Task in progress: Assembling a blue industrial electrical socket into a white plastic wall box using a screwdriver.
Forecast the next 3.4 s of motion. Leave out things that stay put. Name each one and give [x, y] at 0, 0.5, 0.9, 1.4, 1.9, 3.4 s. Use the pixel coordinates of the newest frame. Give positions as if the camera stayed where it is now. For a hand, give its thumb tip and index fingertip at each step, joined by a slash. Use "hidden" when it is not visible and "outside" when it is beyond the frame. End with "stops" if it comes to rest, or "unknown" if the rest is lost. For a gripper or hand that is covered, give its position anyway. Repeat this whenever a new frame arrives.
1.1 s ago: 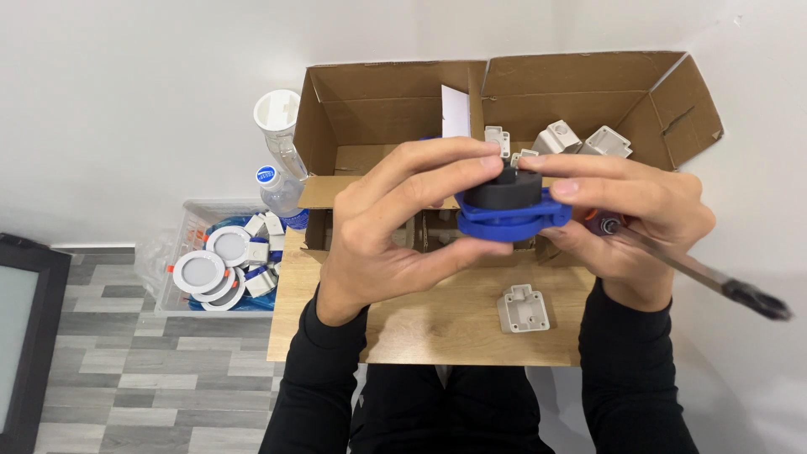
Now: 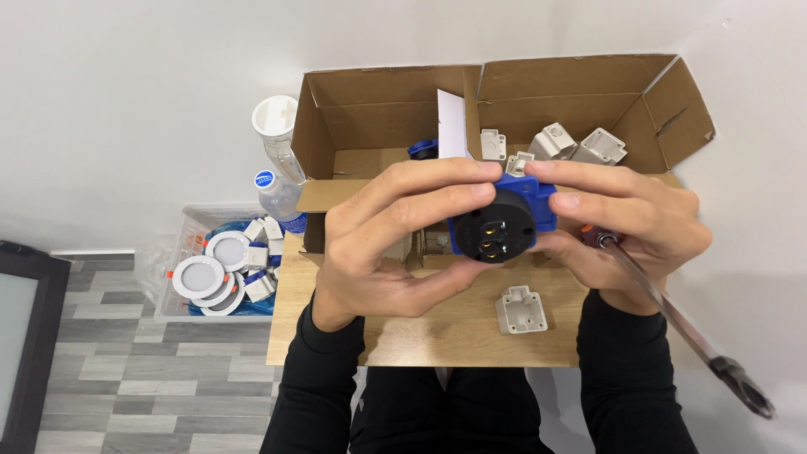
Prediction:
blue and black industrial socket: [502, 219] [494, 207] [493, 198] [494, 190] [469, 207] hidden
red-handled screwdriver: [662, 304] [645, 284] [639, 278] [652, 276] [631, 276] [511, 210]
left hand: [499, 244]/[485, 189] [474, 218]/[491, 191] [478, 215]/[485, 179] [496, 226]/[474, 160] [476, 212]/[485, 158] [416, 156]/[415, 127]
right hand: [533, 241]/[558, 200] [519, 214]/[549, 187] [517, 214]/[548, 182] [530, 222]/[569, 176] [529, 218]/[542, 178] [522, 197]/[503, 183]

